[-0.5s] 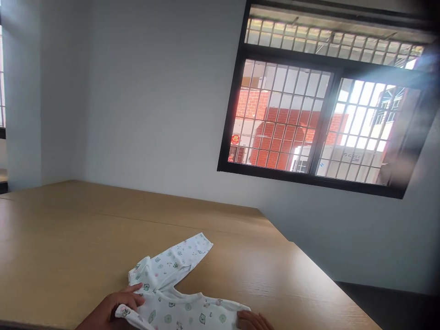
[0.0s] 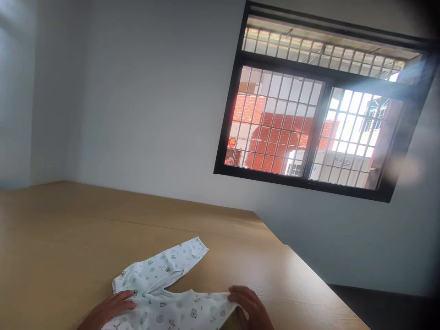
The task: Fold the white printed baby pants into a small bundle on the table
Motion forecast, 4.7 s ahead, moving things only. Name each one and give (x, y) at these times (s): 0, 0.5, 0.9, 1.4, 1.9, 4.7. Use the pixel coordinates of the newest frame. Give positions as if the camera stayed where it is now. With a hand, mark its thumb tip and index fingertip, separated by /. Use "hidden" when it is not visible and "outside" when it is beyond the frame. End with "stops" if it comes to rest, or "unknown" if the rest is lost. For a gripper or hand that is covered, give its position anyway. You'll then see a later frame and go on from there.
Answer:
white printed baby pants: (168, 293) (159, 275) (176, 307) (172, 315) (171, 317) (185, 305)
right hand: (234, 289)/(224, 287) (202, 247)/(203, 253) (237, 284)/(235, 294) (235, 285)/(231, 285) (240, 297)/(229, 278) outside

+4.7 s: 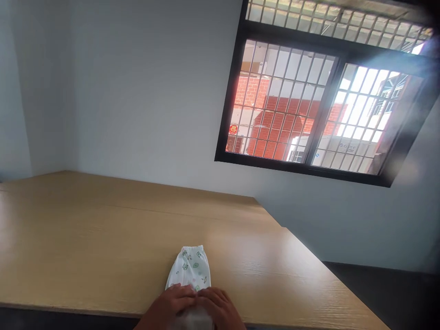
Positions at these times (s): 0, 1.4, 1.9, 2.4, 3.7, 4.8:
white printed baby pants: (190, 278) (204, 284) (200, 286) (204, 286) (201, 272) (200, 290)
left hand: (184, 325)/(198, 303) (191, 276)/(199, 264) (192, 313)/(197, 314) (195, 291)/(193, 275) (200, 287)/(212, 266) (180, 310)/(192, 293)
right hand: (196, 326)/(192, 306) (220, 283)/(212, 276) unknown

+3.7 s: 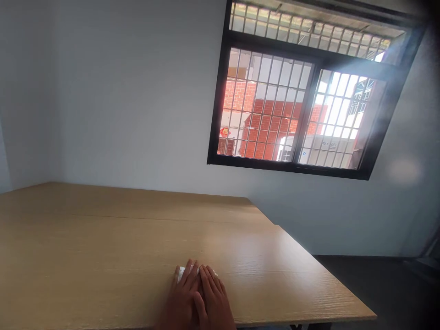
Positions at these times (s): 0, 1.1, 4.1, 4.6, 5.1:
white printed baby pants: (197, 278) (196, 296) (182, 300) (190, 305) (204, 312)
left hand: (196, 293)/(207, 270) (177, 320)/(188, 300) (176, 304)/(176, 299) unknown
right hand: (195, 291)/(196, 267) (206, 318)/(199, 295) (190, 310)/(194, 312) unknown

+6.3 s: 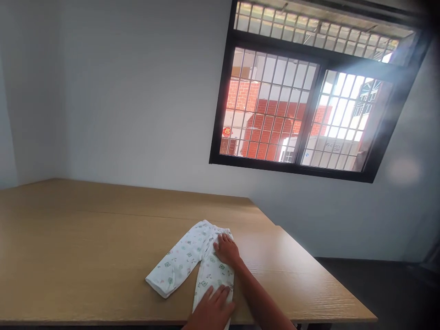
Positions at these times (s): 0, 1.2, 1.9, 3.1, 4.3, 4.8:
white printed baby pants: (201, 258) (208, 281) (205, 269) (198, 271) (202, 278) (205, 295)
left hand: (228, 321)/(236, 302) (129, 291)/(134, 290) (167, 246)/(166, 249) (182, 273)/(180, 255) (175, 272)/(179, 257) (190, 284)/(185, 262)
right hand: (216, 243)/(219, 235) (251, 304)/(246, 302) (245, 257)/(245, 265) (215, 268)/(219, 251) (224, 293)/(230, 272) (250, 326)/(236, 319)

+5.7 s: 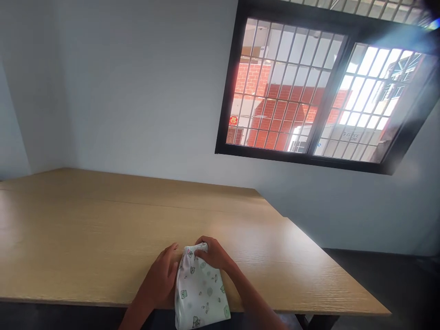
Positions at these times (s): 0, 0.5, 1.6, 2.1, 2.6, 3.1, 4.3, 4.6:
white printed baby pants: (201, 288) (201, 279) (198, 280) (197, 275) (200, 275) (197, 272) stops
left hand: (176, 262)/(178, 245) (200, 315)/(206, 277) (177, 299)/(185, 286) (185, 265)/(179, 261) (186, 271)/(184, 257) (179, 300)/(192, 273) (172, 305)/(191, 278) (182, 307)/(196, 276)
right hand: (197, 251)/(196, 247) (199, 250)/(202, 240) (218, 295)/(210, 287) (214, 259)/(214, 270) (218, 263)/(218, 256) (194, 300)/(202, 269) (205, 303)/(205, 278) (206, 302)/(195, 279)

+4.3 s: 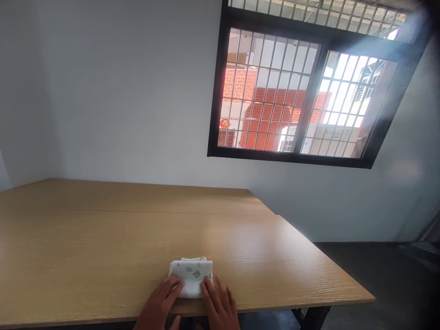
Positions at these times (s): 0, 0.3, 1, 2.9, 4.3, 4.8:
white printed baby pants: (191, 277) (191, 275) (190, 276) (194, 272) (193, 272) (189, 310)
left hand: (168, 313)/(186, 283) (178, 314)/(192, 281) (182, 310)/(191, 284) (192, 277)/(198, 275) (183, 302)/(194, 297) (177, 310)/(177, 307)
right hand: (201, 308)/(200, 282) (202, 307)/(190, 284) (206, 306)/(198, 280) (215, 289)/(210, 286) (201, 298)/(197, 293) unknown

